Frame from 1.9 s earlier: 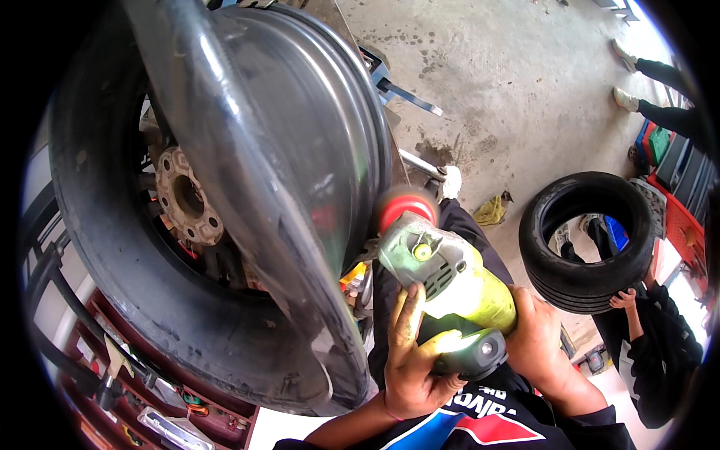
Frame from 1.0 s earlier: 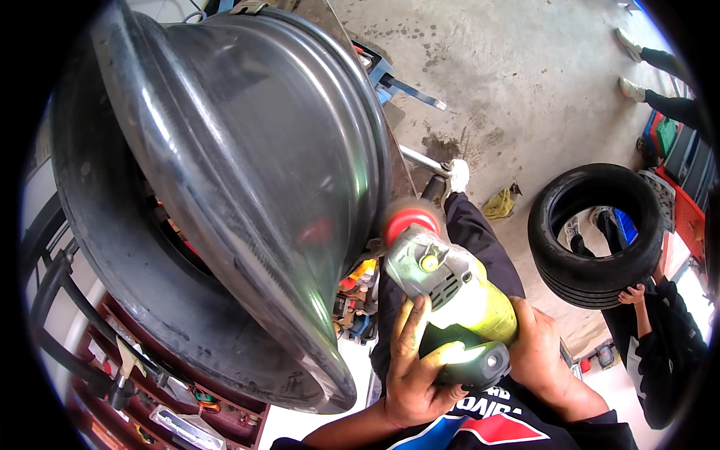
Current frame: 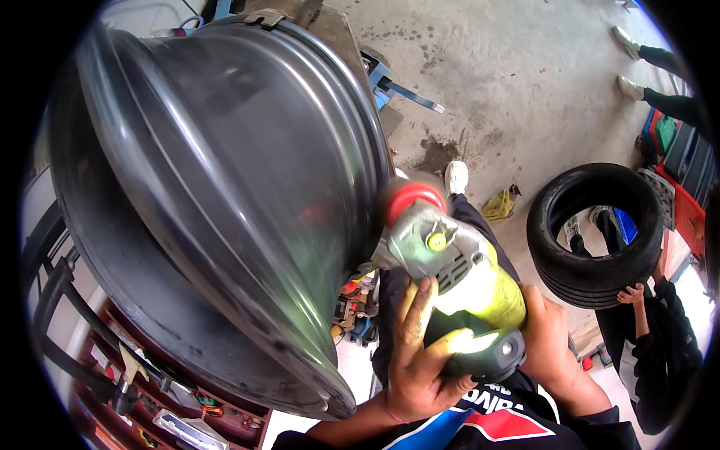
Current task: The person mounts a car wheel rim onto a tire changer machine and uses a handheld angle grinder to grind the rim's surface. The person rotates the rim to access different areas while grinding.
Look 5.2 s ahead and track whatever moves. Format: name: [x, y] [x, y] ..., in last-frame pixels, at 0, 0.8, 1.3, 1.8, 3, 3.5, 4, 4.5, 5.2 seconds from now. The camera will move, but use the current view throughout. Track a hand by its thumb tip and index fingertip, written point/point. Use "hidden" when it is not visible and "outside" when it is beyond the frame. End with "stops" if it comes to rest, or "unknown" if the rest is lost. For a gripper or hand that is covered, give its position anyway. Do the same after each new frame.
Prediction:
yellow-green angle grinder with red wire brush: [456, 261] [423, 312] [429, 305] [440, 313] [441, 287] [454, 298] [413, 322] [419, 315] [471, 261]
black handheld flashlight: [487, 354] [442, 385] [447, 381] [431, 389] [434, 371] [455, 385] [405, 391] [414, 385] [477, 350]
left hand: [482, 372]/[463, 329] [451, 396]/[427, 361] [454, 389]/[432, 359] [446, 411]/[438, 371] [445, 391]/[434, 351] [466, 401]/[455, 365] [420, 402]/[407, 373] [426, 400]/[411, 370] [478, 377]/[458, 332]
right hand: [493, 335]/[512, 293] [473, 359]/[486, 320] [476, 354]/[490, 318] [484, 359]/[498, 322] [484, 343]/[501, 306] [493, 346]/[509, 307] [466, 360]/[475, 321] [470, 355]/[484, 319] [501, 329]/[519, 288]

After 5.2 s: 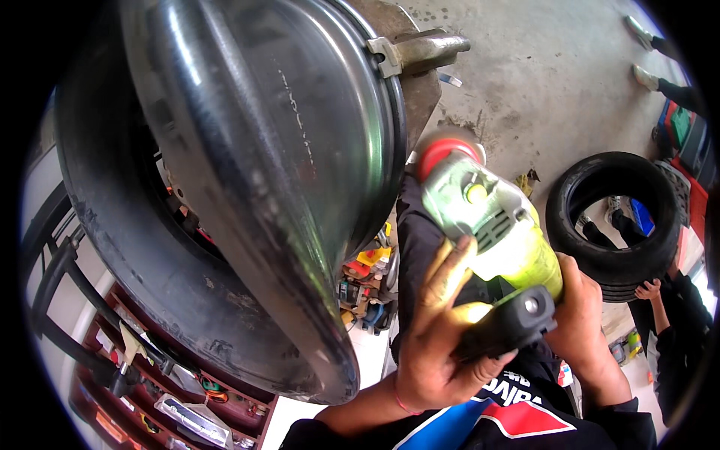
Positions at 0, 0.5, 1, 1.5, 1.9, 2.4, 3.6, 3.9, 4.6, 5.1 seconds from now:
yellow-green angle grinder with red wire brush: [497, 225] [450, 286] [459, 264] [476, 232] [497, 241] [459, 267] [489, 183] [516, 184] [468, 268] [462, 257]
black handheld flashlight: [509, 323] [456, 371] [464, 357] [494, 331] [515, 346] [464, 357] [523, 287] [550, 295] [479, 358] [467, 347]
left hand: [509, 355]/[486, 302] [471, 393]/[449, 347] [477, 380]/[456, 334] [503, 358]/[475, 305] [517, 372]/[496, 322] [476, 380]/[453, 328] [531, 320]/[507, 271] [550, 326]/[524, 280] [494, 379]/[470, 330] [476, 373]/[449, 313]
right hand: [528, 307]/[548, 260] [496, 341]/[511, 300] [502, 327]/[521, 287] [519, 303]/[539, 259] [530, 313]/[549, 265] [506, 327]/[521, 287] [527, 280]/[544, 234] [540, 274]/[560, 238] [512, 326]/[527, 283] [511, 322]/[530, 283]

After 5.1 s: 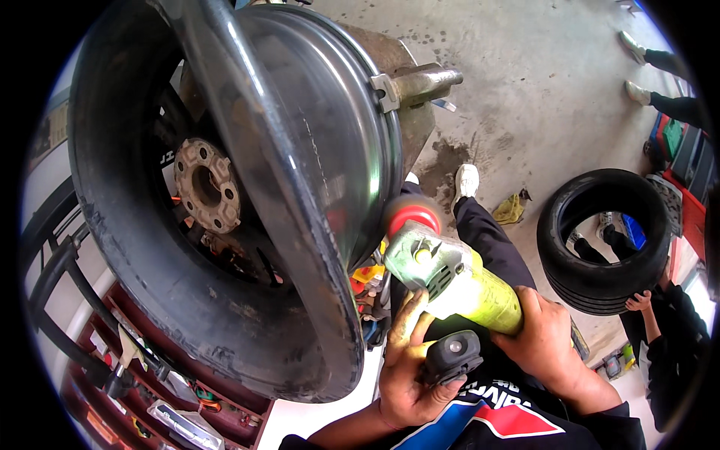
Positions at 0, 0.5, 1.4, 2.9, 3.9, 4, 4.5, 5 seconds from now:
yellow-green angle grinder with red wire brush: [450, 276] [461, 261] [480, 268] [474, 235] [453, 297] [446, 297] [441, 291] [464, 249]
black handheld flashlight: [453, 355] [465, 346] [499, 358] [480, 328] [457, 374] [450, 375] [441, 371] [474, 343]
left hand: [462, 379]/[438, 325] [477, 373]/[454, 318] [502, 380]/[483, 340] [496, 359]/[477, 303] [472, 391]/[453, 352] [463, 391]/[448, 355] [452, 386]/[440, 350] [481, 366]/[461, 322]
right hand: [497, 335]/[514, 298] [501, 323]/[521, 288] [506, 334]/[525, 297] [510, 305]/[530, 263] [493, 353]/[508, 312] [488, 351]/[503, 311] [482, 349]/[499, 308] [495, 326]/[516, 282]

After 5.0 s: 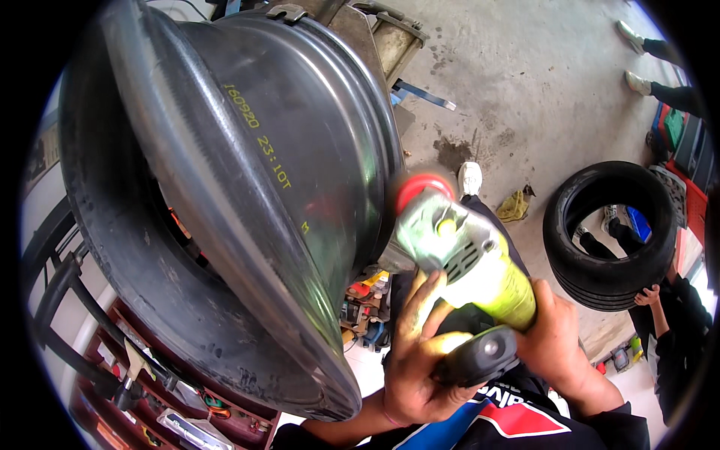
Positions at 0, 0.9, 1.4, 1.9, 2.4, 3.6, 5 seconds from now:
yellow-green angle grinder with red wire brush: [468, 256] [452, 290] [461, 272] [477, 235] [450, 315] [429, 326] [437, 304]
black handheld flashlight: [479, 357] [459, 375] [470, 365] [492, 338] [457, 395] [425, 395] [447, 379]
left hand: [486, 380]/[467, 335] [472, 392]/[455, 355] [483, 383]/[459, 345] [501, 368]/[474, 312] [472, 407]/[454, 371] [442, 403]/[425, 373] [461, 390]/[439, 361]
right hand: [502, 332]/[522, 288] [492, 349]/[510, 308] [500, 338]/[520, 296] [511, 316]/[532, 273] [495, 365]/[511, 322] [477, 365]/[490, 327] [480, 346]/[492, 312]

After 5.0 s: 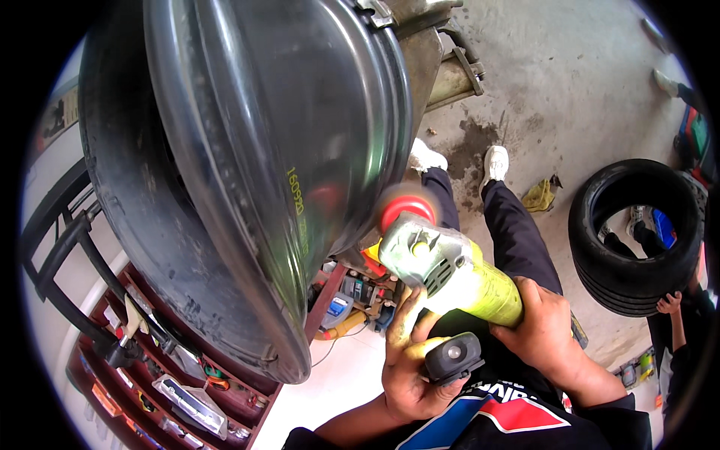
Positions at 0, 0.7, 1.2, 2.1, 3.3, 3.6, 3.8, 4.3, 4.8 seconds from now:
yellow-green angle grinder with red wire brush: [450, 270] [475, 238] [502, 157] [452, 277] [513, 213] [500, 200] [491, 194] [493, 162] [515, 116]
black handheld flashlight: [453, 358] [482, 334] [531, 262] [435, 366] [549, 308] [536, 308] [526, 301] [531, 263] [559, 215]
left hand: [469, 374]/[447, 335] [502, 365]/[473, 296] [546, 300]/[519, 240] [456, 385]/[439, 340] [567, 343]/[534, 265] [553, 343]/[515, 253] [546, 337]/[505, 248] [549, 295]/[520, 232] [572, 277]/[532, 189]
right hand: [496, 329]/[512, 288] [519, 311]/[539, 268] [552, 257]/[572, 216] [512, 343]/[531, 293] [540, 306]/[560, 261] [532, 299]/[553, 252] [527, 296]/[550, 249] [533, 275]/[556, 225] [549, 246]/[572, 204]

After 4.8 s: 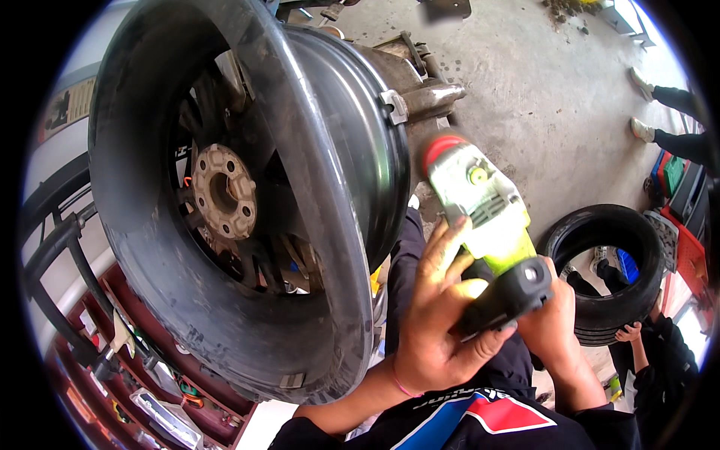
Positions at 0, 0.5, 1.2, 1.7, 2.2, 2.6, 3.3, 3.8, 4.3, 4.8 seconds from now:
yellow-green angle grinder with red wire brush: [489, 209] [476, 225] [469, 188] [518, 253] [480, 229] [473, 208] [501, 255] [515, 269] [487, 251] [465, 289]
black handheld flashlight: [506, 297] [489, 317] [485, 274] [532, 336] [499, 322] [492, 301] [517, 338] [527, 353] [508, 342] [475, 372]
left hand: [511, 334]/[491, 278] [497, 345]/[484, 298] [499, 313]/[479, 254] [531, 354]/[522, 317] [505, 348]/[485, 299] [498, 328]/[474, 273] [517, 357]/[506, 322] [528, 371]/[519, 338] [516, 363]/[497, 324] [480, 384]/[465, 350]
right hand: [505, 301]/[527, 270] [495, 316]/[519, 282] [486, 294]/[515, 266] [514, 328]/[535, 309] [490, 319]/[514, 284] [488, 303]/[511, 264] [497, 333]/[519, 305] [512, 336]/[531, 312] [498, 325]/[519, 291] [486, 345]/[507, 307]

